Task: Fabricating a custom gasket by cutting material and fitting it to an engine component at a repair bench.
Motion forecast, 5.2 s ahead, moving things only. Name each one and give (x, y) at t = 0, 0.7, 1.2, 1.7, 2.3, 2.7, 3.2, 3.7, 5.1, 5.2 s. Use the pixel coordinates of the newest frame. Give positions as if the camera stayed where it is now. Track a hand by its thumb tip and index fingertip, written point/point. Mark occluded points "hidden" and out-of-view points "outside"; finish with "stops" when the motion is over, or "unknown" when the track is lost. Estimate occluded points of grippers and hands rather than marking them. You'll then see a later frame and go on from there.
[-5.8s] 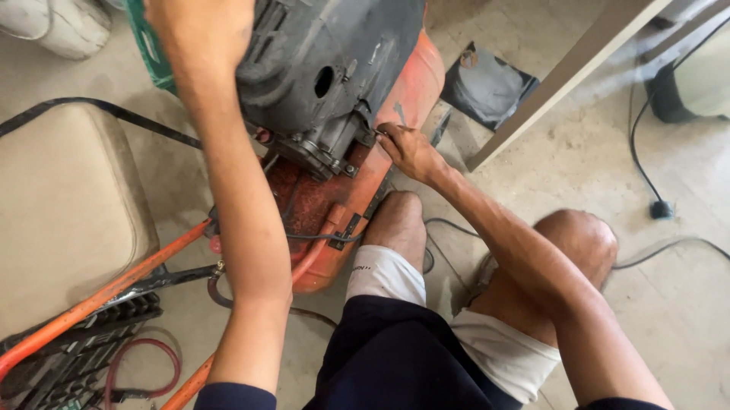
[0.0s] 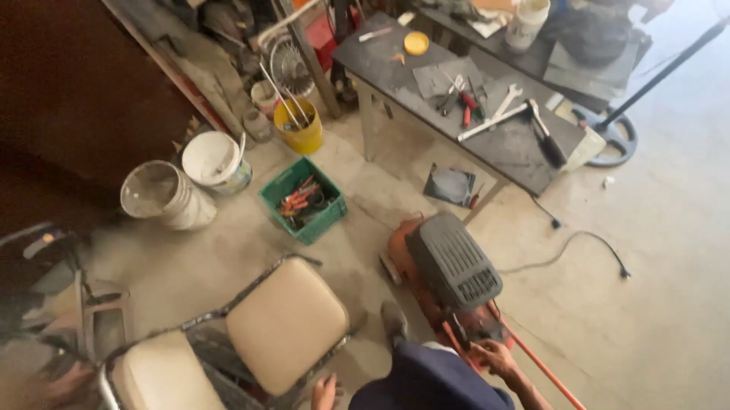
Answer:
white plastic jar: (526, 25) (526, 25) (526, 25) (526, 25) (526, 25) (526, 25) (526, 25) (523, 15) (391, 15) (391, 15)
stubby red screwdriver: hidden hidden (375, 163) (345, 120) (391, 76) (389, 64) (384, 33) (376, 39) (367, 37) (367, 37)
right hand: (468, 338)/(468, 339) (445, 266)/(442, 278) (368, 160)/(367, 169) (377, 97)/(376, 104) (512, 143)/(509, 156) (526, 61)/(526, 69) outside outside (405, 15)/(418, 18) (417, 19)/(422, 32)

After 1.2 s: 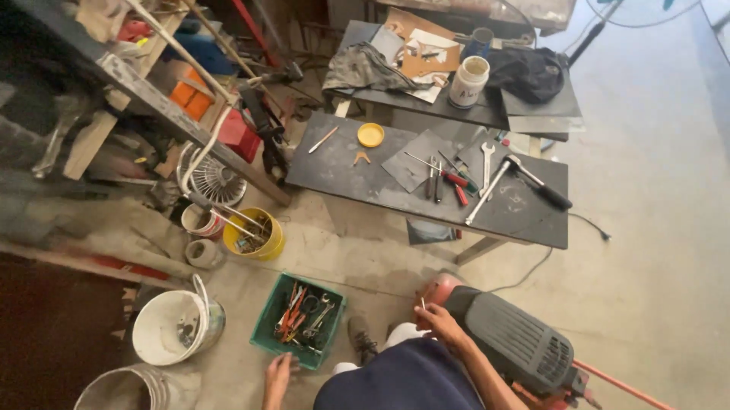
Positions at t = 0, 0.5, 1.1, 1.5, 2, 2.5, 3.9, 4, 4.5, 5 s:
white plastic jar: (469, 82) (469, 82) (469, 82) (469, 82) (469, 82) (466, 74) (356, 132) stops
stubby red screwdriver: (424, 306) (362, 268) (373, 188) (362, 174) (340, 142) (334, 150) (326, 155) stops
left hand: (292, 351)/(296, 353) (367, 256)/(370, 264) (378, 178)/(380, 186) (369, 166)/(371, 171) (346, 135)/(348, 141) (339, 145)/(335, 145) (318, 131)/(315, 133) (329, 125)/(326, 126) (362, 109)/(360, 109) (347, 131)/(350, 118)
right hand: (417, 308)/(418, 317) (409, 250)/(404, 251) (526, 209)/(527, 221) (511, 133)/(514, 139) (477, 38)/(482, 42) (449, 50)/(482, 38) (369, 126)/(378, 119) (377, 121)/(383, 128) (375, 92)/(383, 109) (369, 132)/(378, 120)

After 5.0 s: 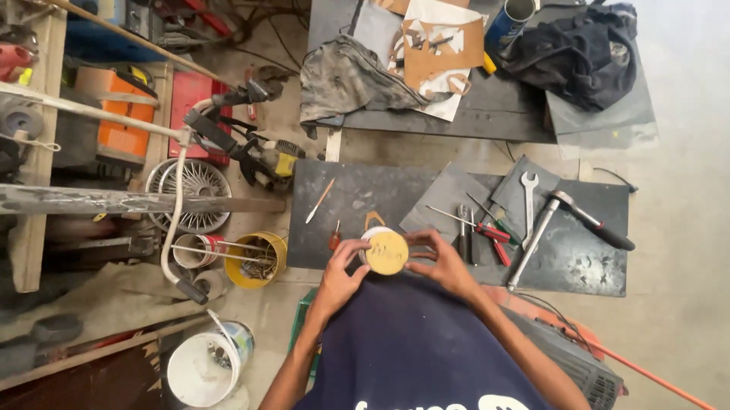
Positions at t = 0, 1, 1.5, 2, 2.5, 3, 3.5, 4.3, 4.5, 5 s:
white plastic jar: (375, 241) (375, 241) (375, 241) (372, 253) (374, 252) (375, 254) (372, 248) (322, 186) (320, 186) (328, 187)
yellow jar lid: (387, 253) (381, 251) (379, 251) (374, 251) (375, 253) (373, 257) (374, 250) (320, 185) (316, 184) (322, 184)
thin wooden-handled knife: (321, 200) (321, 200) (321, 200) (321, 200) (321, 200) (321, 200) (321, 200) (294, 218) (301, 225) (317, 221)
left hand: (370, 265)/(369, 243) (369, 245)/(361, 238) (365, 246)/(365, 233) (390, 276)/(368, 224) (386, 264)/(374, 224) (377, 256)/(366, 227) (351, 244)/(345, 226) (296, 234)/(297, 231) (299, 239)/(298, 237) (323, 237)/(318, 232)
right hand: (401, 268)/(407, 239) (390, 243)/(393, 229) (391, 244)/(389, 228) (379, 270)/(361, 243) (368, 270)/(354, 241) (359, 262)/(355, 252) (366, 271)/(358, 236) (309, 212)/(313, 165) (310, 214)/(313, 162) (410, 271)/(417, 264)

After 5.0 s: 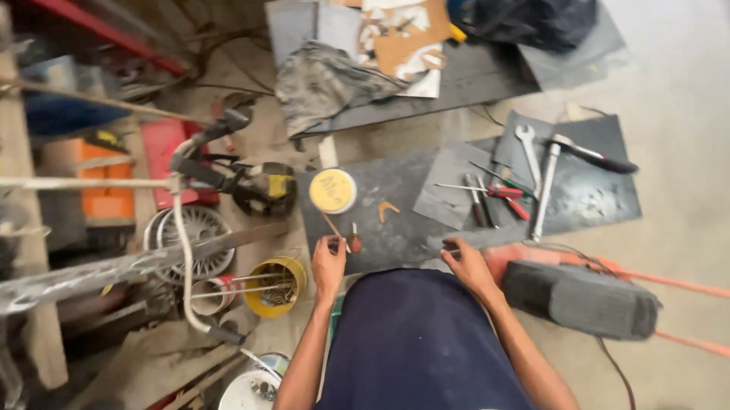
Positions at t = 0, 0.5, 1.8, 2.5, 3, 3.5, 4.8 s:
long red-handled screwdriver: (485, 190) (485, 190) (485, 190) (486, 190) (557, 186) (569, 195) (375, 391)
green-handled screwdriver: (502, 179) (502, 179) (502, 179) (502, 179) (502, 179) hidden (372, 393)
left hand: (346, 242)/(339, 238) (378, 243)/(369, 238) (410, 344)/(406, 343) (415, 250)/(412, 246) (504, 203)/(485, 197) (511, 188)/(521, 178) (377, 375)/(380, 382)
right hand: (439, 250)/(443, 241) (474, 255)/(473, 247) (525, 265)/(521, 257) (510, 203)/(508, 189) (564, 177)/(548, 178) (577, 188)/(565, 192) (497, 325)/(488, 316)

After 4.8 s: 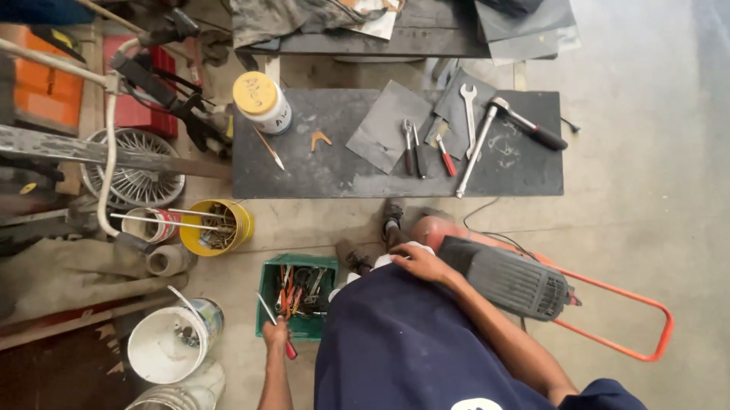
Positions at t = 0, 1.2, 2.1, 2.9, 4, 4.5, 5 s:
large ratchet with black and red handle: (530, 125) (530, 125) (529, 122) (524, 130) (499, 140) (508, 124) (508, 124)
long chrome extension bar: (477, 150) (477, 150) (474, 139) (455, 155) (367, 118) (436, 129) (488, 151)
small chrome socket: (460, 192) (460, 192) hidden (438, 191) hidden (389, 145) (412, 148)
left hand: (282, 309)/(285, 317) (334, 231)/(332, 231) (476, 170)/(460, 167) (459, 158)/(446, 173) (357, 134)/(358, 143) (401, 141)/(392, 159) (418, 143)/(413, 160)
right hand: (391, 257)/(389, 252) (496, 151)/(498, 146) (498, 110)/(499, 94) (514, 109)/(521, 97) (483, 124)/(488, 125) (483, 100)/(458, 110) (547, 120)/(515, 130)

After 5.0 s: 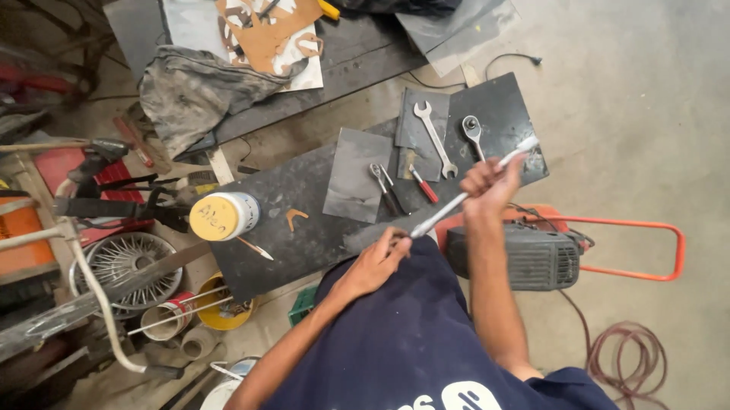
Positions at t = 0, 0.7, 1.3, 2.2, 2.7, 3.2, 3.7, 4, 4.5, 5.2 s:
long chrome extension bar: (473, 189) (589, 116) (486, 145) (490, 134) (490, 134) (490, 134) (490, 134) (490, 134) (490, 134) hidden
small chrome socket: (403, 239) (383, 209) (392, 199) hidden hidden (334, 167) (371, 162) hidden hidden hidden
blue tin can: outside outside outside outside outside (401, 132) (369, 161) (354, 188) (292, 193) (294, 195)
left hand: (408, 239)/(407, 247) (390, 202)/(393, 216) (394, 196)/(402, 208) (316, 210)/(323, 216) (320, 218)/(319, 218) (333, 164)/(333, 164) (358, 174)/(347, 147) (289, 228)/(288, 217) (304, 229)/(295, 226) (297, 222)/(291, 224)
right hand: (526, 156)/(496, 172) (609, 85)/(592, 98) (488, 133)/(493, 120) (390, 17)/(391, 3) outside (386, 117)/(394, 91) (358, 194)/(357, 132) (349, 219)/(338, 171) (294, 218)/(277, 178) outside

